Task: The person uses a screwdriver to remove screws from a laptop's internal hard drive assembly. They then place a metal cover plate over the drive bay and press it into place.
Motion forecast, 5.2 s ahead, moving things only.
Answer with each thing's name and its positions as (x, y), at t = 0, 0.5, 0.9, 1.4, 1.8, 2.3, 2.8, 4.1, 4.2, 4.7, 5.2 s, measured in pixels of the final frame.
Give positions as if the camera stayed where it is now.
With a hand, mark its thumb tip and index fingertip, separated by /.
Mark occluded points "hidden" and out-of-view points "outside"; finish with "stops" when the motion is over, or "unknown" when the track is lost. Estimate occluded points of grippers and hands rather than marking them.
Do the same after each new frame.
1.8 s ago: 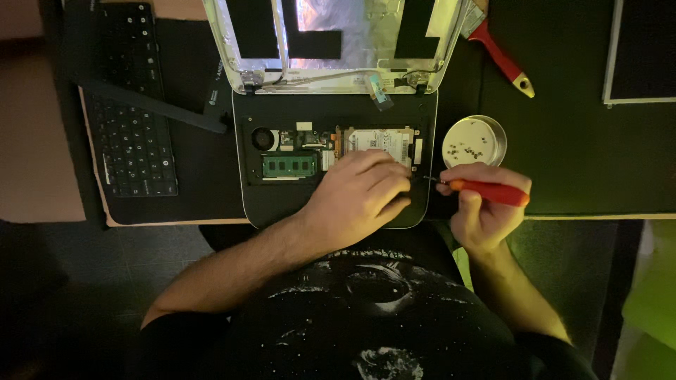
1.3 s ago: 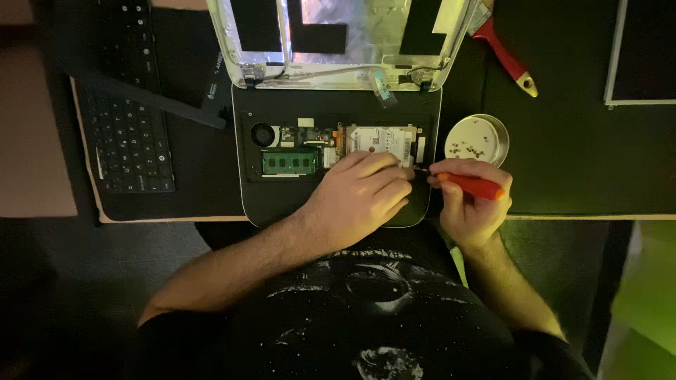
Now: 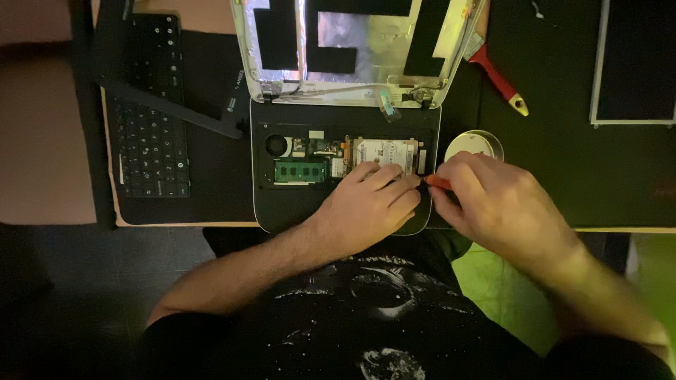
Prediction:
right hand: (434, 186)/(448, 182) (437, 186)/(468, 195) (465, 204)/(434, 186) (452, 192)/(434, 183) (454, 199)/(426, 185) (454, 190)/(440, 188) (438, 188)/(435, 185) (458, 181)/(455, 193) (427, 182)/(463, 191) (424, 194)/(445, 179) (447, 186)/(446, 177)

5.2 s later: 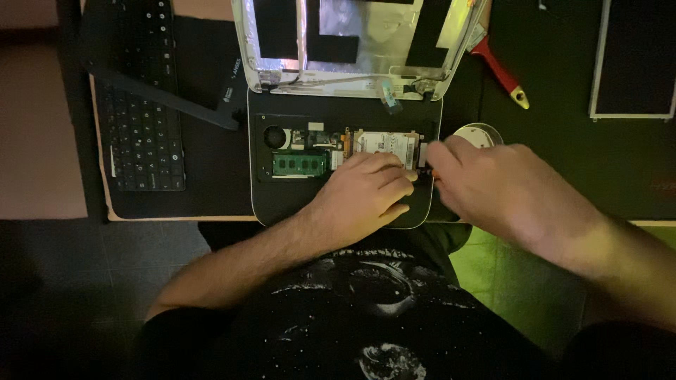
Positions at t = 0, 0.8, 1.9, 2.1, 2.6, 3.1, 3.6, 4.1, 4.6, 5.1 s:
orange-handled screwdriver: (435, 174) hidden hidden hidden hidden hidden (557, 164) (551, 158) (543, 154) (536, 153)
right hand: (447, 180)/(447, 170) (449, 178)/(450, 172) (465, 176)/(455, 183) (470, 205)/(445, 180) (471, 180)/(444, 177) (463, 180)/(445, 180) (528, 161)/(546, 151) (547, 146)/(555, 151) (533, 139)/(540, 146) (533, 141)/(541, 144)

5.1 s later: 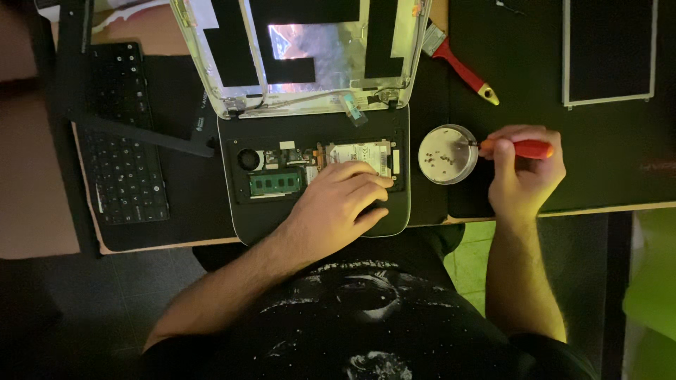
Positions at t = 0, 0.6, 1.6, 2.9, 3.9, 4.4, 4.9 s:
orange-handled screwdriver: (507, 148) (506, 154) (431, 193) (424, 195) (422, 195) (420, 195) (424, 190)
left hand: (385, 211)/(380, 201) (386, 212)/(379, 201) (375, 185)/(364, 185) (377, 190)/(364, 182) (370, 187)/(366, 183) (371, 189)/(371, 184) (371, 188)/(372, 180)
right hand: (503, 136)/(511, 139) (510, 149)/(528, 143) (423, 201)/(445, 195) (421, 202)/(442, 197) (414, 198)/(437, 192) (398, 199)/(438, 186) (404, 195)/(445, 177)

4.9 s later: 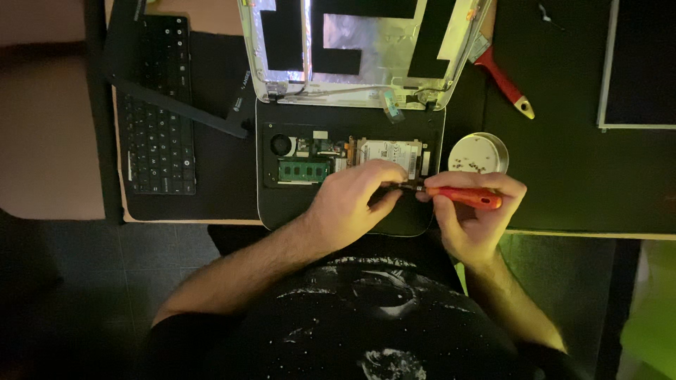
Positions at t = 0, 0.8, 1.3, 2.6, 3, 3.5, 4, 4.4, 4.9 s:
orange-handled screwdriver: (454, 194) (454, 195) (445, 190) (380, 181) (387, 181) (400, 168) (395, 170) (394, 171) (383, 182)
left hand: (400, 187)/(404, 178) (397, 184)/(403, 177) (341, 183)/(346, 173) (333, 194)/(329, 185) (335, 194)/(331, 180) (348, 184)/(339, 162) (347, 182)/(341, 171) (342, 180)/(338, 169) (335, 186)/(332, 171)
right hand: (433, 197)/(478, 183) (432, 197)/(477, 185) (417, 190)/(452, 181) (361, 181)/(373, 164) (363, 180)/(377, 160) (380, 173)/(400, 149) (378, 174)/(396, 150) (372, 175)/(393, 151) (364, 183)/(381, 157)

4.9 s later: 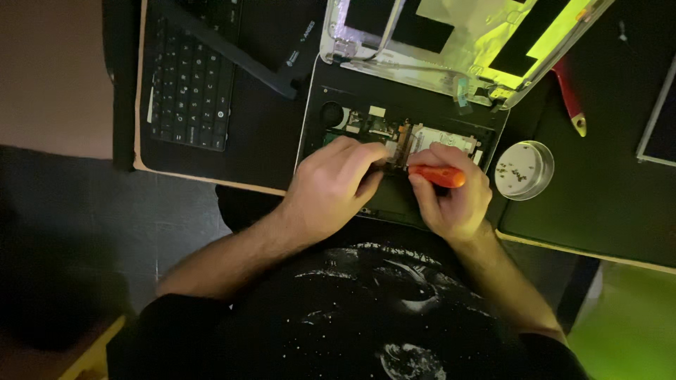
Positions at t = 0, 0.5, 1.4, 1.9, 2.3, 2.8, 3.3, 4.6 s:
orange-handled screwdriver: (433, 174) (430, 169) (427, 172) (427, 172) (428, 170) (428, 170) (429, 177) (413, 182)
left hand: (382, 170)/(389, 153) (376, 169)/(386, 150) (375, 167)/(386, 150) (376, 168)/(387, 149) (376, 167)/(387, 149) (375, 166)/(386, 150) (449, 187)/(451, 158) (410, 193)/(439, 141)
right hand: (411, 172)/(437, 148) (407, 168)/(428, 139) (404, 167)/(426, 146) (405, 167)/(425, 148) (405, 165)/(427, 146) (402, 164)/(423, 150) (410, 168)/(433, 157) (408, 184)/(429, 170)

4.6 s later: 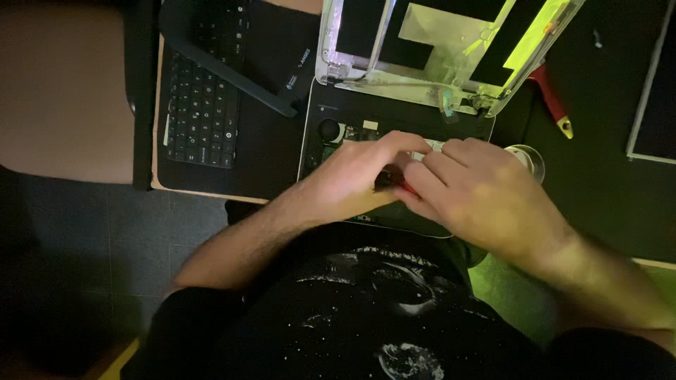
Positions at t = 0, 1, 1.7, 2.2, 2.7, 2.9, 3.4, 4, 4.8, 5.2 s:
left hand: (402, 197)/(425, 147) (350, 180)/(348, 185) (345, 176)/(345, 183) stops
right hand: (398, 188)/(416, 174) (394, 182)/(434, 189) (435, 186)/(414, 184) (397, 182)/(421, 186) (400, 188)/(419, 184) (430, 179)/(394, 174) (438, 183)/(401, 181) (430, 182)/(410, 191) (448, 182)/(406, 183) (443, 182)/(414, 186)

